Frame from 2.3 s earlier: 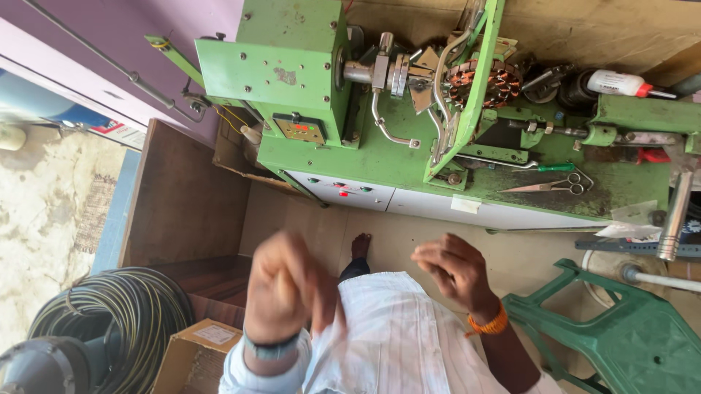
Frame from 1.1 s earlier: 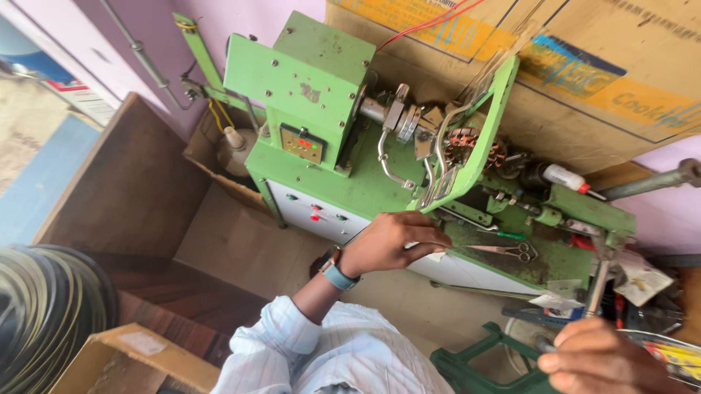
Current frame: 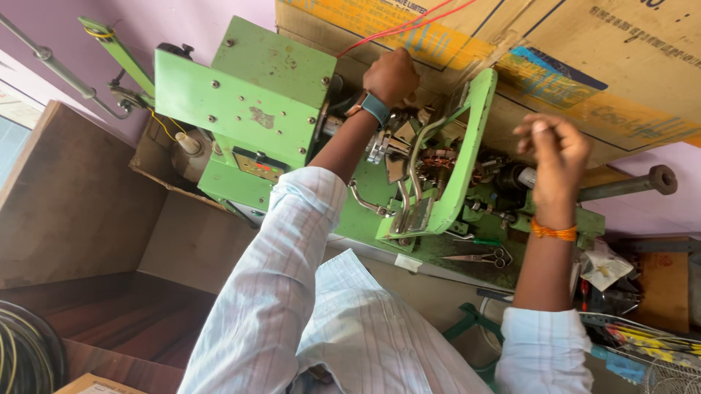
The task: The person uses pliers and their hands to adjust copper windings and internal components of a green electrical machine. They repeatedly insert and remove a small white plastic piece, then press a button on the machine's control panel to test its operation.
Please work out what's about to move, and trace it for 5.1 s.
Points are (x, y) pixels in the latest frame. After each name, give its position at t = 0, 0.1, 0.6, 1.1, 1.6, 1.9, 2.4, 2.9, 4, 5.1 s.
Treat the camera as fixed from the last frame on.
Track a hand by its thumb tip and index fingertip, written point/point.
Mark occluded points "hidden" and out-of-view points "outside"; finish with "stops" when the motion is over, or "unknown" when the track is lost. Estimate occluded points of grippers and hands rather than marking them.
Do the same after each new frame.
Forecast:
left hand: (416, 74)/(408, 74) (411, 77)/(404, 78) (402, 66)/(393, 65) (408, 96)/(403, 88) (440, 103)/(438, 101) (440, 100)/(439, 100) (425, 96)/(419, 97) (423, 95)/(419, 94) (412, 84)/(393, 99) (477, 101)/(459, 107)
right hand: (535, 122)/(527, 120) (514, 138)/(507, 135) (441, 137)/(438, 139) (472, 140)/(467, 141) (478, 144)/(467, 149) (480, 141)/(466, 135) (460, 145)/(445, 143) (456, 153)/(452, 155) (502, 133)/(495, 141) (503, 120)/(490, 109)

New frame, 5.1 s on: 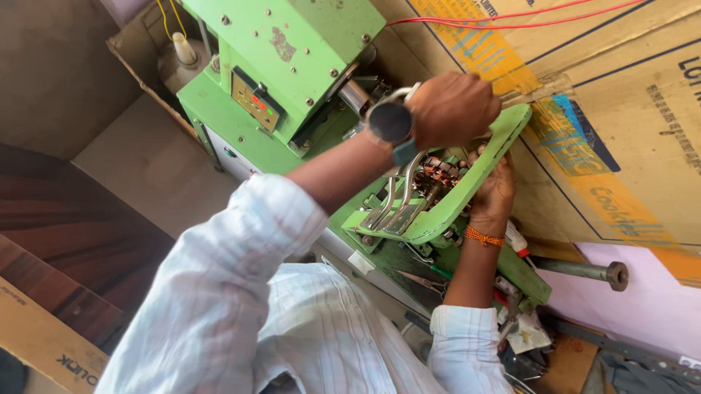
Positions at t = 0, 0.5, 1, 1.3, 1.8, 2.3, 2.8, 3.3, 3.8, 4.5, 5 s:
curved chrome winding flyer arm: (352, 143) (352, 143) (372, 146) (378, 144) (351, 143) (354, 151) (345, 150) stops
left hand: (487, 120)/(467, 119) (365, 232)/(358, 219) (351, 218)/(366, 222) (349, 216)/(359, 216) (340, 210)/(353, 205) (350, 210)/(367, 202) (374, 194)/(360, 193) (365, 192)/(363, 190) (361, 195)/(359, 194) (350, 199)/(358, 195) (342, 205)/(359, 199)
right hand: (502, 155)/(494, 139) (504, 157)/(494, 149) (496, 166)/(495, 160) (501, 163)/(497, 160) (480, 168)/(480, 160) (500, 166)/(496, 162) (496, 170)/(492, 166) (482, 178)/(452, 162) (446, 167)/(420, 153) (458, 156)/(453, 156) (484, 159)/(478, 159)

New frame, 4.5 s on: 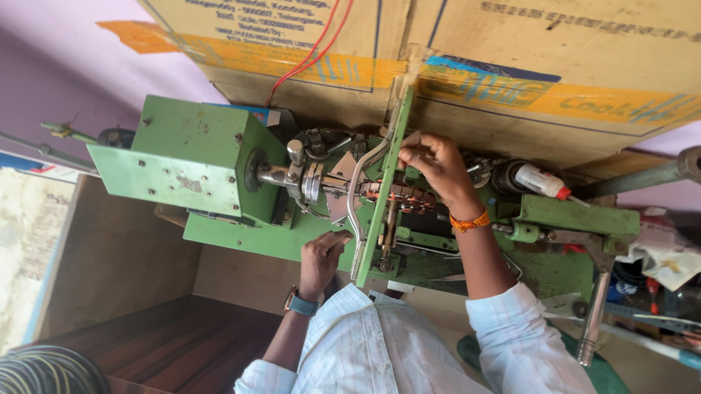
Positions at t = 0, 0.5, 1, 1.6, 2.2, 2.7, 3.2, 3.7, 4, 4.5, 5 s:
curved chrome winding flyer arm: (306, 210) (306, 210) (306, 210) (306, 210) (306, 210) (305, 214) (310, 219) (285, 218) (297, 222) (318, 191) (308, 209)
left hand: (343, 242)/(349, 234) (346, 247)/(355, 234) (350, 246)/(355, 239) (344, 248)/(356, 241) (342, 255)/(352, 250) (333, 252)/(330, 232) (326, 132)/(323, 138) (328, 253)/(322, 243) (329, 268)/(341, 262) (353, 223)/(353, 205) (308, 130)/(307, 118)
right hand: (402, 154)/(401, 153) (422, 145)/(421, 145) (426, 144)/(428, 142) (426, 140)/(429, 143) (412, 150)/(410, 149) (424, 139)/(424, 133) (420, 142)/(420, 135) (423, 140)/(424, 130) (422, 140)/(424, 137) (421, 144)/(426, 137) (428, 133)/(434, 127)

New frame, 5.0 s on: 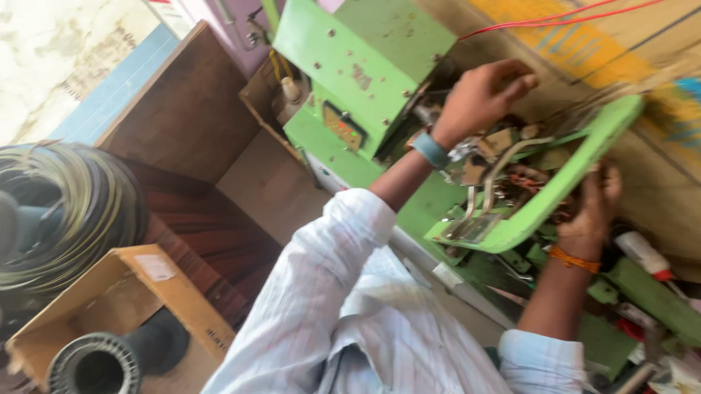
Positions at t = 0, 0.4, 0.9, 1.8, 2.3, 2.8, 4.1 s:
left hand: (514, 91)/(516, 80) (417, 186)/(419, 177) (433, 223)/(448, 218) (358, 160)/(339, 135) (351, 157)/(332, 120) (347, 159)/(333, 119) (345, 162)/(331, 121)
right hand: (593, 161)/(597, 160) (594, 169)/(593, 175) (591, 174)/(588, 177) (597, 172)/(597, 170) (598, 173)/(599, 171) (604, 168)/(597, 170) (592, 167)/(591, 171)

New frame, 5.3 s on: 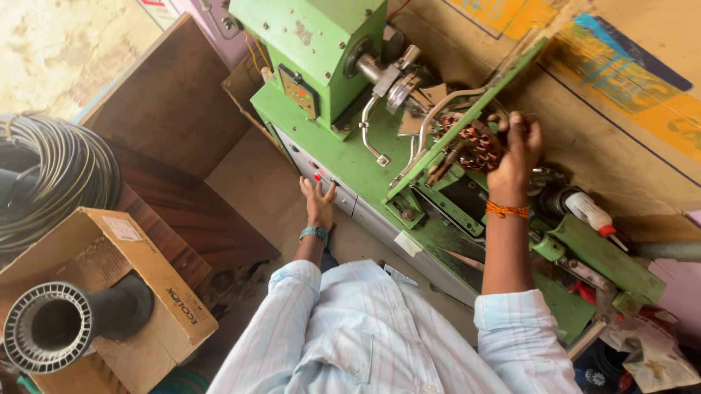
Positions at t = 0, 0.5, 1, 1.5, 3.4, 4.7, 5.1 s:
curved chrome winding flyer arm: (365, 127) (365, 127) (365, 127) (365, 127) (365, 127) (409, 112) (417, 109)
left hand: (305, 179)/(302, 174) (277, 226)/(296, 219) (299, 221)/(315, 219) (301, 161)/(299, 159) (253, 23)/(252, 30) (422, 119)/(413, 81) (426, 135)/(436, 128)
right hand: (517, 114)/(521, 118) (522, 111)/(520, 114) (523, 106)/(526, 107) (517, 108)/(520, 110) (471, 64)/(479, 66) (568, 114)/(571, 115) (562, 184)/(558, 181)

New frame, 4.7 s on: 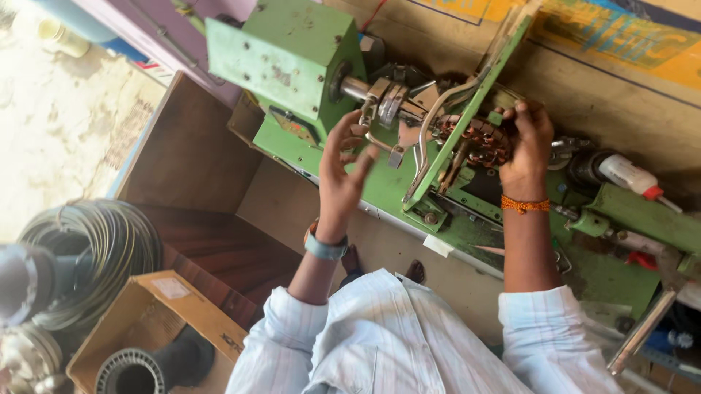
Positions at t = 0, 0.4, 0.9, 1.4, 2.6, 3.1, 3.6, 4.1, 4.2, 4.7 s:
curved chrome winding flyer arm: (370, 136) (372, 131) (363, 126) (359, 118) (363, 120) (354, 117) (351, 118) (350, 110) stops
left hand: (373, 156)/(356, 121) (385, 162)/(394, 151) (375, 156)/(379, 154) (365, 161)/(376, 154) (382, 151)/(392, 150) (379, 149)/(386, 149) (380, 150)/(388, 150) (369, 161)/(374, 159) (361, 163)/(365, 161) (354, 153)/(358, 150)
right hand: (518, 108)/(521, 107) (531, 172)/(526, 170) (494, 223)/(490, 220) (483, 224)/(475, 224) (495, 231)/(484, 232) (494, 231)/(485, 234) (501, 231)/(491, 232) (405, 166)/(416, 160) (369, 152)/(369, 129) (370, 155)/(369, 151)

